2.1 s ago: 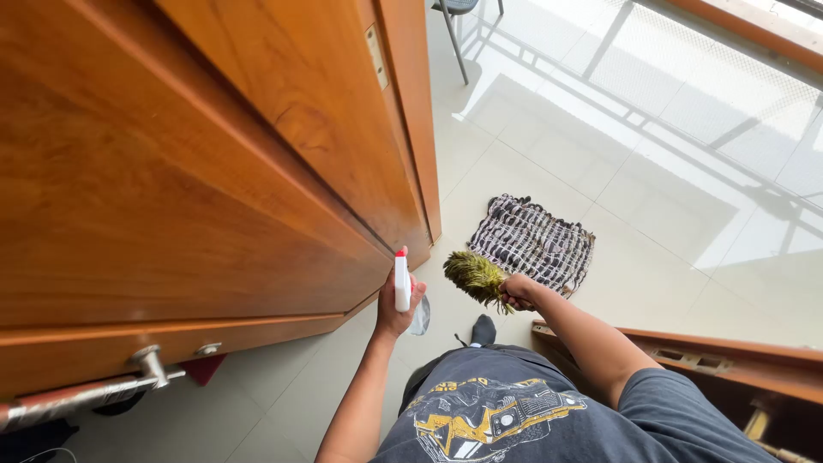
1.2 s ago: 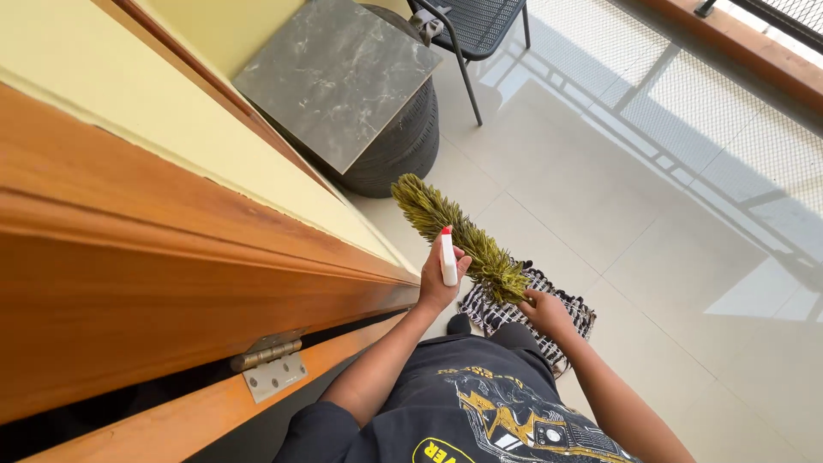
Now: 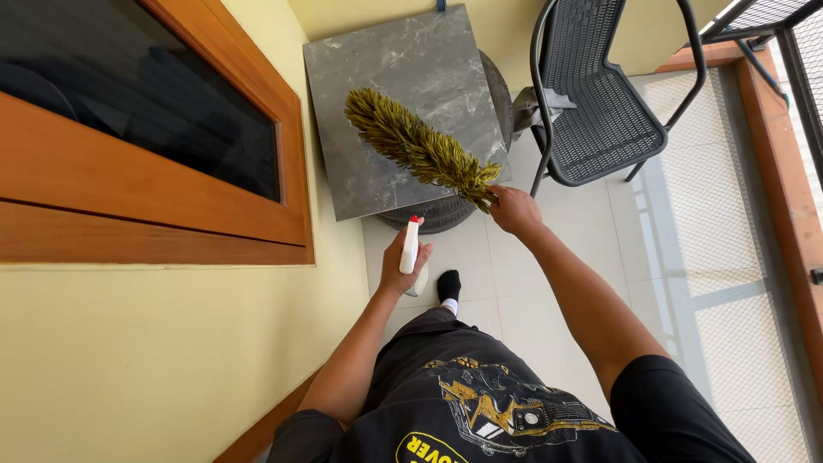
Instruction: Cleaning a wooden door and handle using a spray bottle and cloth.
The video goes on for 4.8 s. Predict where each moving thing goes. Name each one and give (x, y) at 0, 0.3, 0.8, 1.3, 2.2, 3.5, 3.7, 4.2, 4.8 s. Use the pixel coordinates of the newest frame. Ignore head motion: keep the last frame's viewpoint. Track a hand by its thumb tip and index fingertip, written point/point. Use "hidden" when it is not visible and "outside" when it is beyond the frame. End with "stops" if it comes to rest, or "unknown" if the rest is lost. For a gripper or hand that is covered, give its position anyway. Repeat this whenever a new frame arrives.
clear spray bottle with white and red trigger head: (413, 256) (457, 180) (473, 136) (483, 95) (554, 67) (372, 443) outside outside outside
olive green fluffy duster: (422, 150) (440, 104) (417, 53) (417, 53) (417, 53) hidden hidden hidden hidden
gray cleaning cloth: (539, 107) (539, 107) (539, 107) (539, 107) outside (363, 380) (328, 403) outside (57, 445)
left hand: (432, 247)/(420, 219) (478, 171)/(468, 145) (487, 119)/(474, 104) (497, 86)/(479, 73) (573, 38)/(541, 26) (369, 428)/(330, 443) outside outside outside
right hand: (495, 202)/(489, 188) (508, 172)/(499, 160) (569, 130)/(565, 125) (565, 142)/(565, 139) outside (289, 431)/(257, 446) (242, 454)/outside outside outside

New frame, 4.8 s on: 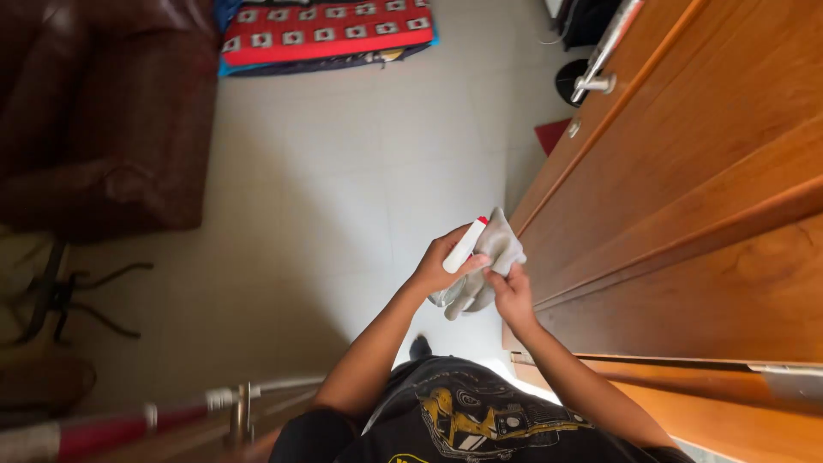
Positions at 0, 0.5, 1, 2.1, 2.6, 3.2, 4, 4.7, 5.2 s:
clear spray bottle with white and red trigger head: (458, 257) (427, 187) (463, 161) (479, 172) (485, 177) (543, 139) (590, 60) (487, 187) (463, 133)
gray cleaning cloth: (492, 261) (512, 256) (563, 141) (584, 249) (473, 331) (481, 341) (506, 323) (486, 322) (474, 305)
wooden panel door with long steel handle: (669, 219) (669, 219) (493, 142) (573, 135) (567, 37) (567, 37) (567, 37) (567, 37) outside
left hand: (486, 259)/(481, 224) (447, 180)/(451, 157) (478, 175)/(498, 158) (496, 181)/(532, 161) (510, 186)/(545, 168) (596, 142)/(664, 117) (677, 27)/outside (521, 199)/(550, 186) (491, 130)/(520, 113)
right hand: (488, 270)/(492, 253) (521, 223)/(535, 215) (551, 145)/(558, 123) (577, 267)/(579, 245) (508, 347)/(518, 331) (487, 365)/(511, 358) (516, 345)/(538, 341) (511, 343)/(532, 342) (499, 319)/(519, 318)

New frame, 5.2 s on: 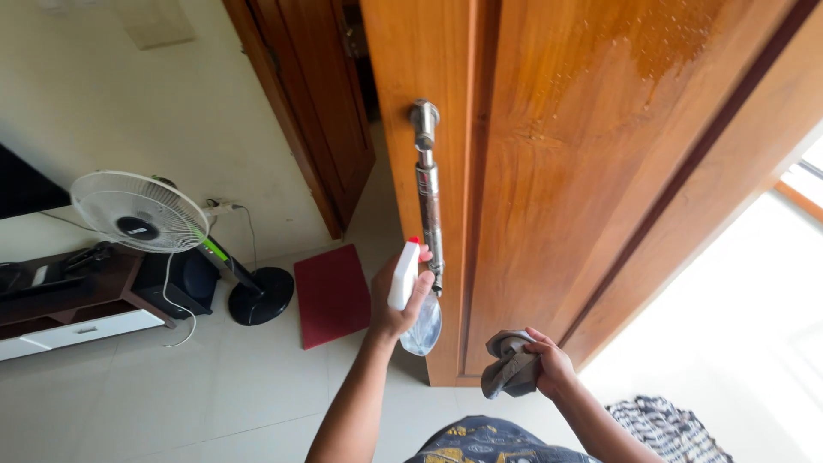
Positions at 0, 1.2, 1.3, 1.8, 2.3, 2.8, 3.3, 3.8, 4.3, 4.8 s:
clear spray bottle with white and red trigger head: (414, 300) (423, 297) (422, 298) (420, 301) (422, 310) (412, 295) (412, 207) (440, 195) (446, 191) (436, 188)
gray cleaning cloth: (512, 364) (506, 159) (500, 97) (492, 228) outside (505, 161) outside outside outside (533, 43)
wooden panel door with long steel handle: (566, 154) (576, 177) (580, 175) (571, 159) (599, 155) (604, 118) (627, 68) (663, 35) (670, 27) (660, 37)
left hand: (427, 272)/(420, 245) (432, 273)/(434, 235) (431, 274)/(439, 244) (434, 278)/(439, 240) (436, 291)/(444, 263) (427, 277)/(432, 234) (416, 171)/(435, 131) (451, 143)/(448, 117) (453, 138)/(449, 114) (438, 141)/(436, 114)
right hand: (528, 343)/(525, 326) (517, 158)/(547, 116) (483, 103)/(496, 49) (463, 239)/(456, 217) (469, 74)/(485, 6) (487, 132)/(482, 108) (512, 6)/outside outside outside (511, 61)/(495, 20)

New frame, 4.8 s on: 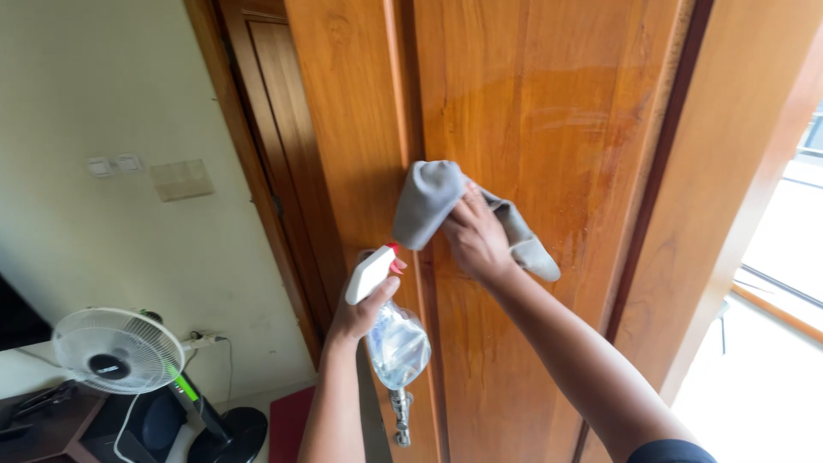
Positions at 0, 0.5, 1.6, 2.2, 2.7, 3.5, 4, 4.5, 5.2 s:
clear spray bottle with white and red trigger head: (392, 320) (395, 325) (388, 359) (382, 365) (390, 397) (378, 416) (382, 424) (384, 428) (388, 422)
gray cleaning cloth: (463, 208) (603, 217) (499, 180) (444, 329) (375, 200) (439, 302) (448, 372) (487, 287) (480, 389)
wooden panel door with long steel handle: (527, 225) (520, 245) (507, 280) (526, 265) (535, 272) (532, 274) (533, 292) (541, 314) (534, 305)
left hand: (394, 280)/(393, 257) (395, 285)/(396, 259) (385, 325)/(381, 270) (382, 337)/(373, 270) (396, 375)/(399, 319) (385, 393)/(392, 336) (393, 402)/(403, 342) (396, 410)/(407, 353) (401, 410)/(412, 366)
right hand: (449, 220)/(432, 193) (556, 236)/(562, 207) (466, 175)/(467, 158) (435, 334)/(430, 313) (402, 215)/(379, 192) (429, 300)/(423, 282) (434, 379)/(425, 355) (460, 318)/(457, 290) (442, 378)/(447, 374)

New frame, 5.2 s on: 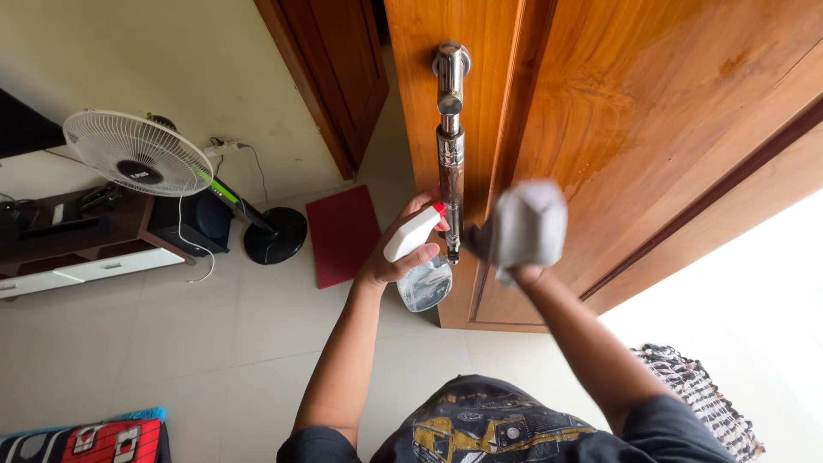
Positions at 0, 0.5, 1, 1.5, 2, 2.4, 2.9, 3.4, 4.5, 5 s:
clear spray bottle with white and red trigger head: (419, 261) (417, 263) (420, 272) (401, 281) (405, 267) (425, 257) (417, 231) (414, 197) (415, 144) (411, 124)
gray cleaning cloth: (522, 228) (492, 187) (512, 182) (487, 211) (563, 171) (531, 195) (603, 166) (589, 48) outside outside
wooden panel door with long steel handle: (604, 129) (593, 124) (608, 99) (621, 114) (630, 152) (645, 162) (688, 121) outside outside outside
left hand: (435, 250)/(445, 202) (430, 251)/(437, 195) (430, 256)/(435, 201) (406, 269)/(421, 218) (417, 253)/(420, 196) (422, 230)/(438, 215) (422, 213)/(444, 168) (423, 164)/(451, 135) (410, 91)/(449, 41) (392, 61)/(435, 2)
right hand: (478, 214)/(484, 210) (467, 194)/(474, 161) (458, 165)/(466, 123) (460, 223)/(475, 196) (541, 174)/(544, 154) (505, 191)/(511, 178) (583, 165)/(599, 123) (570, 53)/outside outside outside

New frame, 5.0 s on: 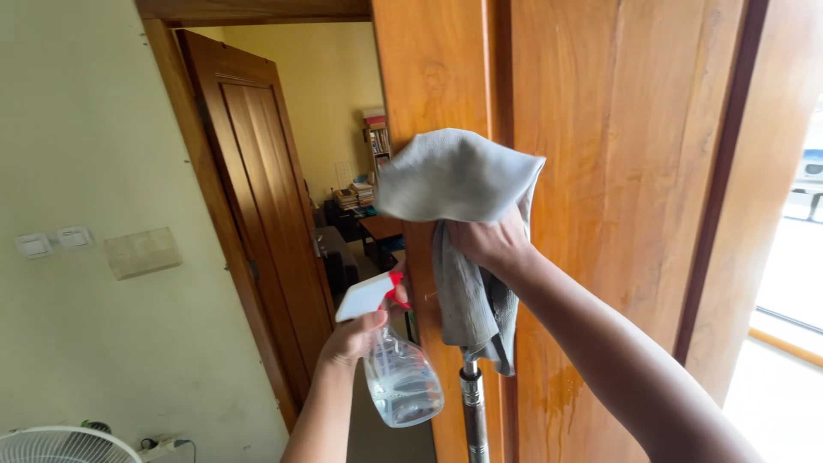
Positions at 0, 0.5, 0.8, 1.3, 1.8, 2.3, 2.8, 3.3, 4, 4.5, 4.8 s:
clear spray bottle with white and red trigger head: (395, 356) (395, 366) (378, 366) (381, 378) (370, 412) (388, 444) outside (423, 462) outside outside (434, 458)
gray cleaning cloth: (465, 219) (536, 204) (592, 202) (561, 159) (660, 187) (611, 259) (621, 323) (538, 351) (601, 445) (633, 256) (647, 279)
wooden panel door with long steel handle: (592, 238) (586, 249) (562, 253) (549, 253) (533, 260) (525, 260) (514, 292) (506, 309) (508, 322) (498, 309) (506, 312)
left hand: (380, 318)/(401, 281) (383, 331)/(402, 309) (359, 330)/(375, 312) (364, 343)/(371, 328) (355, 381)/(362, 369) (390, 424)/(393, 380) (403, 456)/(410, 420) (411, 439)/(406, 396) (414, 440)/(415, 415) (412, 439)/(414, 410) (419, 436)/(418, 403)
right hand: (455, 213)/(441, 193) (515, 182)/(512, 166) (589, 178)/(597, 153) (540, 203)/(528, 173) (632, 177)/(630, 150) (573, 252)/(590, 218) (578, 313)/(605, 297) (535, 318)/(558, 300) (574, 434)/(598, 418) (584, 254)/(604, 237) (599, 281)/(609, 273)

